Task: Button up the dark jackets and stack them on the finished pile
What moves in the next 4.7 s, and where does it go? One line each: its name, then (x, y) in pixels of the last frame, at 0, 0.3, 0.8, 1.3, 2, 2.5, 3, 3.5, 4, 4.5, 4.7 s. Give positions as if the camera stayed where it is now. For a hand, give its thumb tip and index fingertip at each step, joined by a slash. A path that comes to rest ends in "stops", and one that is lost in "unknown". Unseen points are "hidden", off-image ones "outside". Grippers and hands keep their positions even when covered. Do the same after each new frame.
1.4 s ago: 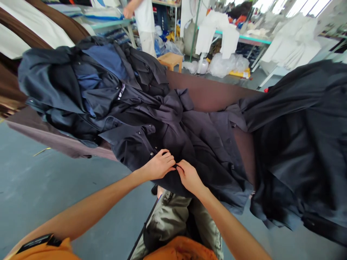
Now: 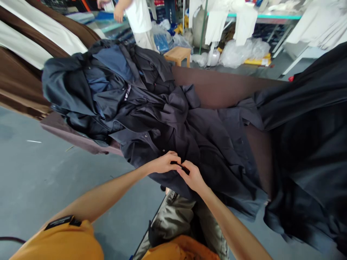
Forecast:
dark snap-button jacket: (195, 148) (196, 149) (195, 148) (194, 157) (194, 163) (191, 164) (187, 165) (186, 163) (186, 162) (189, 158) (190, 156)
left hand: (183, 168)/(177, 168) (184, 168)/(178, 169) (177, 161)/(179, 158) (183, 180)/(191, 181) (188, 215)/(187, 208) (181, 211)/(179, 207) (176, 206)/(168, 203) (177, 209)/(172, 206) (178, 205)/(170, 204) (179, 195)/(178, 196) (180, 191)/(179, 194)
right hand: (178, 169)/(180, 170) (180, 168)/(181, 171) (183, 167)/(187, 172) (232, 198)/(247, 208) (193, 192)/(195, 193) (189, 196)/(190, 206) (180, 207)/(178, 212) (179, 207)/(177, 211) (177, 198)/(176, 202) (174, 194)/(176, 196) (177, 191)/(180, 193)

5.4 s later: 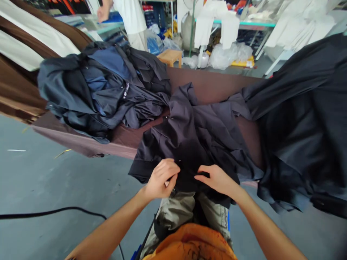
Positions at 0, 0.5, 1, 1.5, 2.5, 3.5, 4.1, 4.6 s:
dark snap-button jacket: (192, 143) (198, 141) (194, 145) (193, 146) (205, 146) (234, 152) (226, 160) (221, 158)
left hand: (178, 178)/(184, 175) (166, 155)/(171, 154) (159, 164)/(168, 162) (150, 166)/(154, 159) (197, 142)/(202, 138) (205, 161)/(200, 158) (193, 185)/(180, 179) (188, 183)/(181, 183)
right hand: (196, 176)/(199, 177) (202, 169)/(209, 179) (178, 174)/(184, 176) (181, 162)/(179, 161) (234, 127)/(232, 127) (223, 145)/(213, 154) (201, 192)/(190, 189) (182, 190)/(187, 189)

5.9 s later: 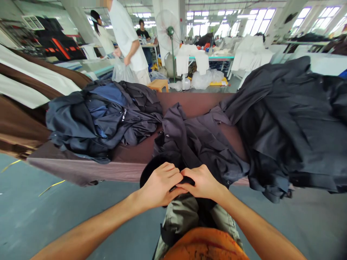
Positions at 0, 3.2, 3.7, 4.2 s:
dark snap-button jacket: (192, 150) (207, 172) (207, 176) (204, 165)
left hand: (188, 189)/(178, 188) (120, 105)/(112, 104) (199, 132)/(198, 131) (206, 113)/(201, 119)

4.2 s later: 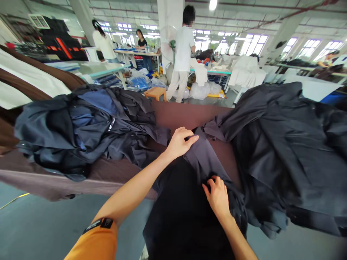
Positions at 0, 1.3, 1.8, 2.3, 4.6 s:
dark snap-button jacket: (192, 195) (198, 256) outside (187, 215) (320, 136)
left hand: (197, 135)/(192, 140) (191, 219)/(194, 211) outside (132, 122)/(136, 120) (293, 91)/(281, 83)
right hand: (204, 182)/(206, 183) outside unknown

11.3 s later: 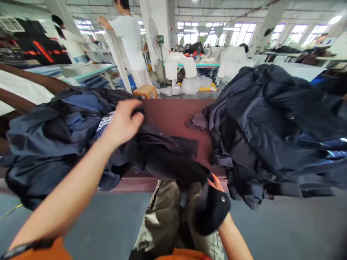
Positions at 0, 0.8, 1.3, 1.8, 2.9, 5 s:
dark jacket with white-lettered lining: (146, 144) (144, 160) (145, 159) (147, 162) (140, 160) (146, 173)
left hand: (140, 114)/(137, 107) (196, 202)/(196, 196) (182, 207)/(188, 204) (182, 229)/(189, 231) (172, 223)/(175, 230) (148, 167)/(156, 171)

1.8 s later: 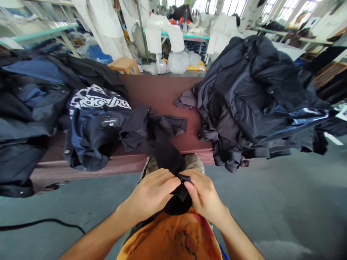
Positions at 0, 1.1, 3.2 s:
dark jacket with white-lettered lining: (133, 130) (125, 132) (134, 144)
left hand: (173, 184)/(179, 185) (163, 185)/(167, 189) (135, 138)/(144, 141)
right hand: (187, 183)/(177, 178) (169, 190)/(173, 192) unknown

